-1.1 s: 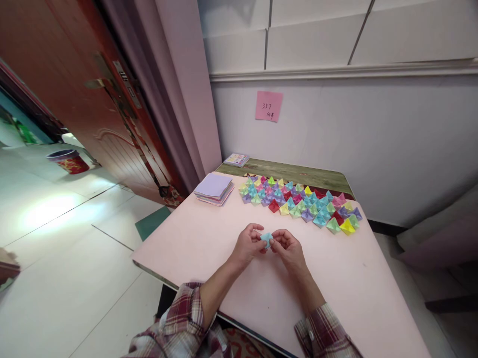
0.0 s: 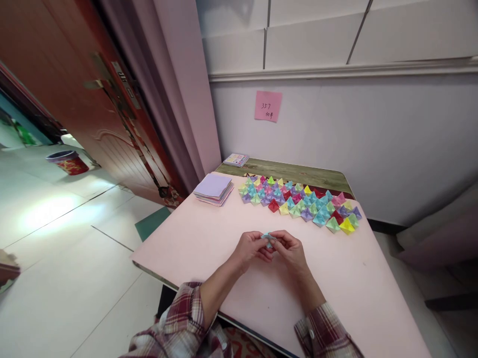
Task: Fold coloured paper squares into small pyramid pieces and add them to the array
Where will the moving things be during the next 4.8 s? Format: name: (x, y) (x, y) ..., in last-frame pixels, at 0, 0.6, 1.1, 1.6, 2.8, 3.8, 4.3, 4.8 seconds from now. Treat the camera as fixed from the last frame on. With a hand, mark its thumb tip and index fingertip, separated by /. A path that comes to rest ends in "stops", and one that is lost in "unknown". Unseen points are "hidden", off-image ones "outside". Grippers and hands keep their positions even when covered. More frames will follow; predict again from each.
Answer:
left hand: (273, 239)/(271, 243) (272, 237)/(271, 244) (271, 240)/(270, 242) (270, 238)/(267, 238) (263, 242)/(266, 239) (257, 242)/(266, 246) (264, 249)/(264, 250) (260, 249)/(263, 241)
right hand: (272, 241)/(271, 236) (271, 240)/(272, 240) (270, 242)/(268, 233) (270, 240)/(268, 241) (269, 242)/(266, 238) (276, 248)/(269, 246) (271, 248)/(272, 252) (272, 249)/(271, 247)

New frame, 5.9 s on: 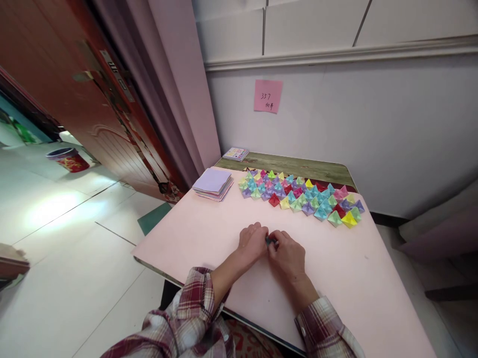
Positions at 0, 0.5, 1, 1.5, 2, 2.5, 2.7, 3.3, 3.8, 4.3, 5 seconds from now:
light blue origami piece: (268, 240) (268, 239) (267, 237) (267, 239) (267, 239) (269, 238) (270, 236) (254, 201) (261, 201) stops
left hand: (266, 239)/(266, 241) (262, 239)/(265, 240) (261, 238)/(264, 239) (262, 237)/(264, 241) (263, 238)/(265, 242) (263, 238)/(266, 241) (262, 236)/(264, 239) (249, 203)/(249, 206) (256, 202)/(256, 205) (255, 201)/(254, 202) (256, 206)/(259, 204)
right hand: (274, 243)/(272, 240) (274, 242)/(272, 241) (272, 241)/(271, 243) (272, 242)/(270, 241) (273, 243)/(272, 242) (272, 242)/(271, 241) (271, 239)/(271, 230) (274, 234)/(277, 226) stops

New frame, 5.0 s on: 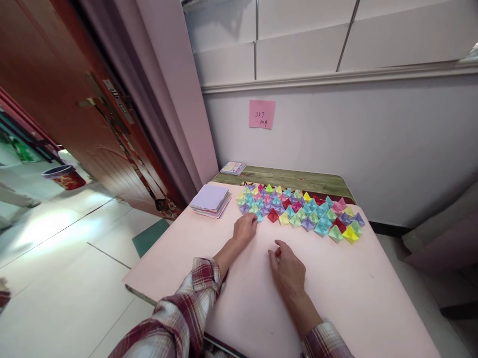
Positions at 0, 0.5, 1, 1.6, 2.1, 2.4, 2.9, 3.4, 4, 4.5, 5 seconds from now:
lavender paper square: (210, 198) (210, 198) (208, 197) (206, 196) (205, 196) (236, 222) (256, 257) (261, 252) (263, 252) (262, 252) (271, 234)
left hand: (255, 223)/(259, 221) (226, 205)/(220, 198) unknown
right hand: (274, 251)/(276, 243) (275, 253)/(276, 245) (274, 253)/(275, 247) (274, 253)/(275, 247) (274, 253)/(275, 247) (275, 254)/(281, 237) (279, 265)/(271, 256) (281, 257)/(288, 244) (277, 253)/(287, 241) (272, 255)/(283, 260) (280, 239)/(284, 243)

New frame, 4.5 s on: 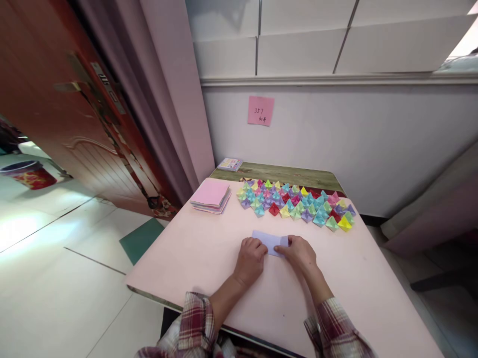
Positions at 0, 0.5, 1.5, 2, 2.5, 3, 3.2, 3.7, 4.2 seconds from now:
lavender paper square: (270, 243) (279, 225) (276, 215) (273, 213) (274, 213) (271, 211) (273, 210) (273, 211) (281, 217)
left hand: (262, 253)/(268, 255) (266, 247)/(268, 247) (279, 220)/(278, 222) (276, 219)/(276, 221) (273, 216)/(275, 218) (273, 219)/(273, 218) (273, 216)/(274, 218) (278, 219)/(276, 220) (282, 225)/(281, 226)
right hand: (277, 246)/(287, 250) (285, 230)/(288, 234) (288, 222)/(286, 225) (286, 230)/(289, 214) (287, 230)/(284, 228) (283, 229)/(283, 227) (285, 227)/(286, 229) (285, 225)/(290, 221) (284, 225)/(282, 228)

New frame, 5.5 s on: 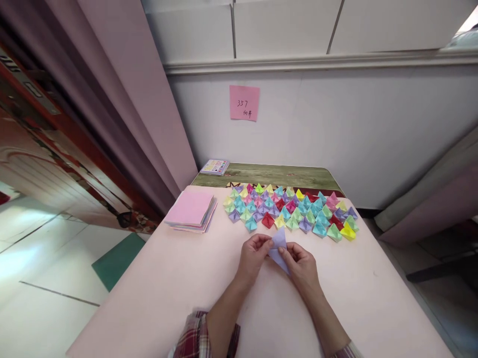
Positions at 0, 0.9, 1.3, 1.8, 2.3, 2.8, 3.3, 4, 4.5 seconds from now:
lavender paper square: (279, 248) (286, 257) (289, 269) (276, 240) stops
left hand: (272, 241)/(272, 242) (284, 256)/(280, 258) (287, 264)/(283, 267) (274, 241)/(272, 244) (276, 244)/(275, 244) (277, 244)/(275, 244) (276, 244)/(276, 244) (263, 234)/(268, 234) (276, 246)/(275, 244)
right hand: (280, 249)/(279, 251) (284, 247)/(284, 247) (286, 245)/(286, 244) (283, 246)/(281, 245) (288, 245)/(287, 245) (289, 243)/(288, 252) (273, 254)/(275, 260) (273, 254)/(277, 261) (283, 248)/(285, 237)

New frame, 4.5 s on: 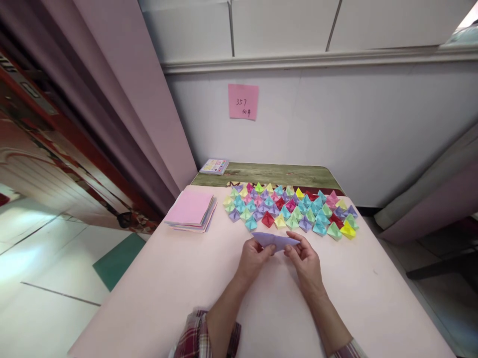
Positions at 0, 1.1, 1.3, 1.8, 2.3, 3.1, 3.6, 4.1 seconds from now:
lavender paper square: (275, 242) (280, 244) (284, 240) (281, 242) (273, 241) (280, 247) (282, 254) (276, 260)
left hand: (276, 245)/(275, 243) (277, 243)/(276, 250) (287, 255)/(283, 260) (272, 238)/(272, 242) (264, 235)/(265, 238) (270, 237)/(269, 244) (274, 240)/(273, 249) (271, 238)/(276, 247)
right hand: (283, 247)/(285, 236) (284, 244)/(290, 256) (288, 241)/(293, 254) (288, 242)/(293, 254) (293, 244)/(284, 242) (284, 248)/(284, 238) (284, 253)/(283, 244) (285, 255)/(275, 247)

